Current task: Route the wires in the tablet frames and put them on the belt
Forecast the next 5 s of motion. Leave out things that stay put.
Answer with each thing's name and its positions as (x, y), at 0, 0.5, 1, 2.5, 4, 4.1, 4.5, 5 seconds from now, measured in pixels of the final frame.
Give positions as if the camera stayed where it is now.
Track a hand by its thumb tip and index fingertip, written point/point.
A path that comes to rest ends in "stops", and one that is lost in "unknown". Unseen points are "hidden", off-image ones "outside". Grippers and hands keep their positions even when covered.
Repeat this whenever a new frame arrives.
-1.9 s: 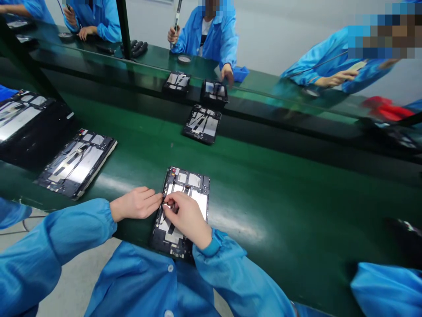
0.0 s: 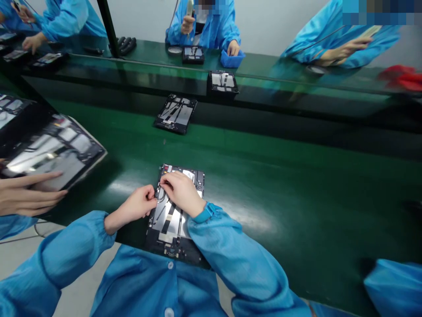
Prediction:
open black tablet frame with silver battery: (177, 214) (176, 214) (176, 214) (146, 198) hidden (82, 160) stops
open black tablet frame with silver battery: (176, 114) (176, 114) (176, 114) (176, 114) (169, 105) (178, 115) (195, 222) (184, 209)
left hand: (154, 203)/(151, 198) (156, 196)/(151, 190) (161, 183)/(153, 177) (138, 174)/(137, 161) (148, 111)/(144, 112) (151, 124)/(147, 124) (159, 220)/(157, 202) (161, 236)/(155, 197)
right hand: (164, 184)/(161, 186) (164, 181)/(162, 178) (168, 175)/(165, 172) (187, 200)/(189, 202) (199, 186)/(197, 194) (204, 183)/(200, 188) (206, 179)/(204, 172) (196, 176)/(199, 163)

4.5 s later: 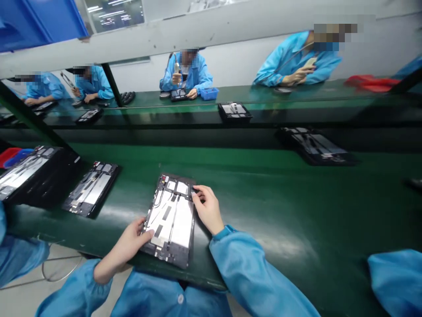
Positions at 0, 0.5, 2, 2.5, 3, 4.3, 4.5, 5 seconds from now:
open black tablet frame with silver battery: (170, 218) (168, 215) (173, 232) (177, 227) (176, 224) (175, 219) (174, 218) (174, 223)
left hand: (155, 233)/(154, 219) (160, 255)/(153, 216) (167, 211)/(167, 212) (148, 219)/(149, 221) (168, 206)/(170, 204) (165, 204)/(164, 201) (164, 203)/(163, 200) (165, 196)/(165, 201)
right hand: (194, 193)/(193, 188) (187, 192)/(189, 180) (176, 194)/(179, 195) (181, 200)/(182, 202) (179, 201)/(175, 202) (179, 207)/(177, 209) stops

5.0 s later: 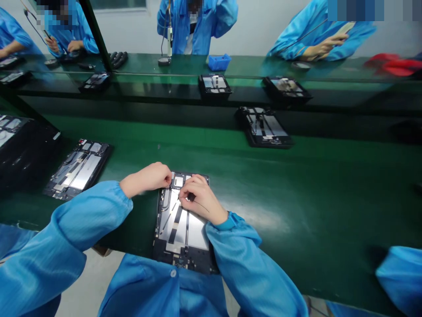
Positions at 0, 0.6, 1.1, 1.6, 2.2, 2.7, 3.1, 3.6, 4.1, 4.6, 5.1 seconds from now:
left hand: (166, 182)/(166, 188) (166, 180)/(166, 184) (176, 200)/(174, 195) (179, 204)/(179, 203) (199, 191)/(200, 195) (199, 190)/(199, 193) (201, 189)/(199, 191) (197, 189)/(198, 190) (197, 189)/(198, 186) (152, 202)/(161, 193) (154, 208)/(159, 202)
right hand: (183, 197)/(181, 198) (190, 185)/(191, 185) (197, 196)/(195, 199) (208, 196)/(211, 197) (211, 196)/(213, 195) (212, 195)/(214, 194) (205, 189)/(207, 184) (203, 192)/(205, 187) (203, 193)/(205, 187) (204, 186)/(206, 183) (162, 218)/(161, 217)

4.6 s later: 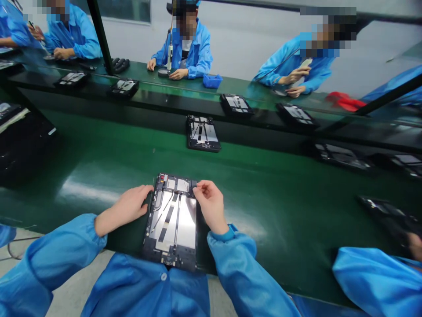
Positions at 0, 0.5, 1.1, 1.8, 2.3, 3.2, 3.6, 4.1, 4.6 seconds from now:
left hand: (145, 202)/(154, 194) (148, 206)/(153, 200) (150, 223)/(152, 203) (153, 213)/(153, 201) (155, 208)/(152, 199) (154, 203)/(151, 195) (157, 194)/(152, 186) (163, 187)/(154, 184) (162, 185)/(156, 187)
right hand: (194, 189)/(196, 186) (154, 217)/(153, 216) (156, 206)/(155, 210) (158, 202)/(157, 202) (159, 198)/(158, 199) (161, 188)/(159, 187) (164, 184)/(163, 181) (167, 184)/(164, 182) (196, 179)/(198, 185)

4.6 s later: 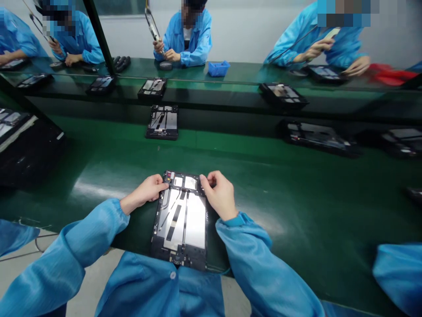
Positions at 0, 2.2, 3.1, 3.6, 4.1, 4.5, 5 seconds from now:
open black tablet frame with silver battery: (181, 219) (86, 171) stops
open black tablet frame with silver battery: (163, 122) hidden (181, 228) (179, 232) (179, 229) (182, 228) (184, 227)
right hand: (203, 176)/(205, 182) (202, 174)/(202, 182) (201, 176)/(202, 183) (177, 178)/(179, 179) (185, 193)/(185, 196) (184, 195)/(183, 198) (184, 195)/(182, 200)

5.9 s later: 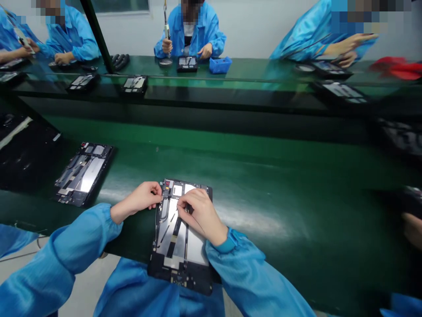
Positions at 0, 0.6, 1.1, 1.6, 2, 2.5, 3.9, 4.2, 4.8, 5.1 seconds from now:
left hand: (163, 199)/(161, 197) (164, 189)/(164, 195) (167, 189)/(166, 195) (176, 211)/(174, 203) (174, 210)/(175, 206) (175, 210)/(175, 208) (200, 200)/(199, 204) (200, 200)/(199, 204) (203, 203)/(201, 204) (200, 200)/(197, 201)
right hand: (182, 205)/(180, 207) (186, 208)/(184, 211) (193, 200)/(192, 201) (196, 200)/(191, 202) (201, 207)/(198, 208) (210, 206)/(208, 203) (211, 206)/(212, 204) (211, 206)/(212, 204) (209, 204)/(212, 202) (208, 199)/(210, 194)

